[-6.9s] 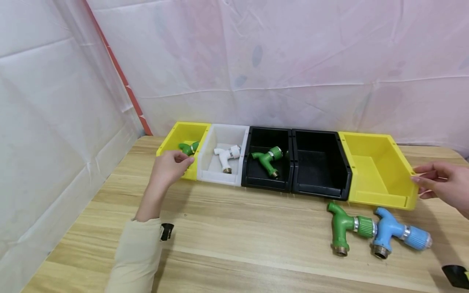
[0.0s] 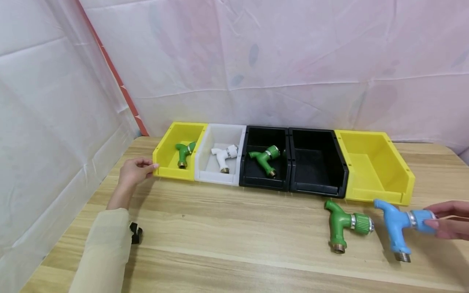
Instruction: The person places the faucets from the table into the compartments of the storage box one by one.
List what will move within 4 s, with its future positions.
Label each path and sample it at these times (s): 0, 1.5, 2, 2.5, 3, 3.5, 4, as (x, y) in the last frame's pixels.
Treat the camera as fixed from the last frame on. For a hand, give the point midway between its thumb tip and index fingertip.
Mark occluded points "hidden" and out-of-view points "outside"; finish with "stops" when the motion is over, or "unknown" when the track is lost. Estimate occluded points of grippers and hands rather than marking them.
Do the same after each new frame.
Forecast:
blue faucet: hidden (368, 180) (357, 177) (347, 171) (339, 165) (332, 155) (319, 148)

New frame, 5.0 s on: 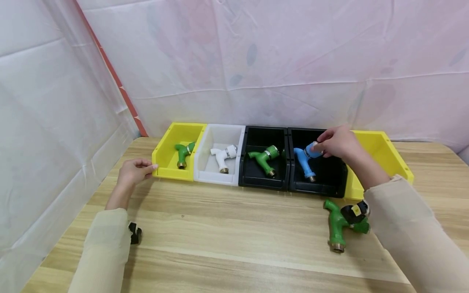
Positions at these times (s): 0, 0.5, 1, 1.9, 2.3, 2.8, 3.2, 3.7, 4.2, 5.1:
right hand: (324, 145) (322, 147) (322, 147) (329, 150) (332, 155) (334, 161) (338, 164) (352, 173) (363, 189) (373, 214)

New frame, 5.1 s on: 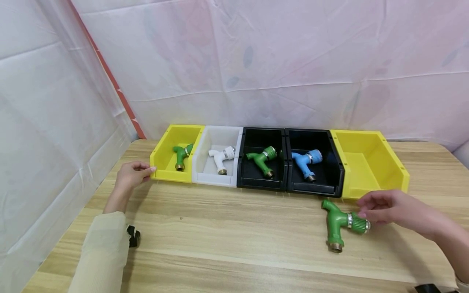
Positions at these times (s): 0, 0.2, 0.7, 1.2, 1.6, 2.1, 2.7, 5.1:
right hand: (371, 213) (371, 217) (373, 222) (373, 227) (373, 226) (375, 221) (380, 215) unknown

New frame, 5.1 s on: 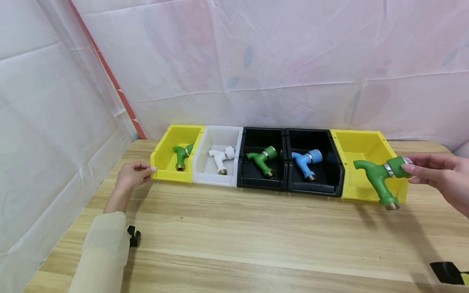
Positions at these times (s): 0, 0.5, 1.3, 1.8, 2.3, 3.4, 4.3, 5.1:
large green faucet: hidden hidden (369, 157) (365, 155) (358, 156) (352, 161) stops

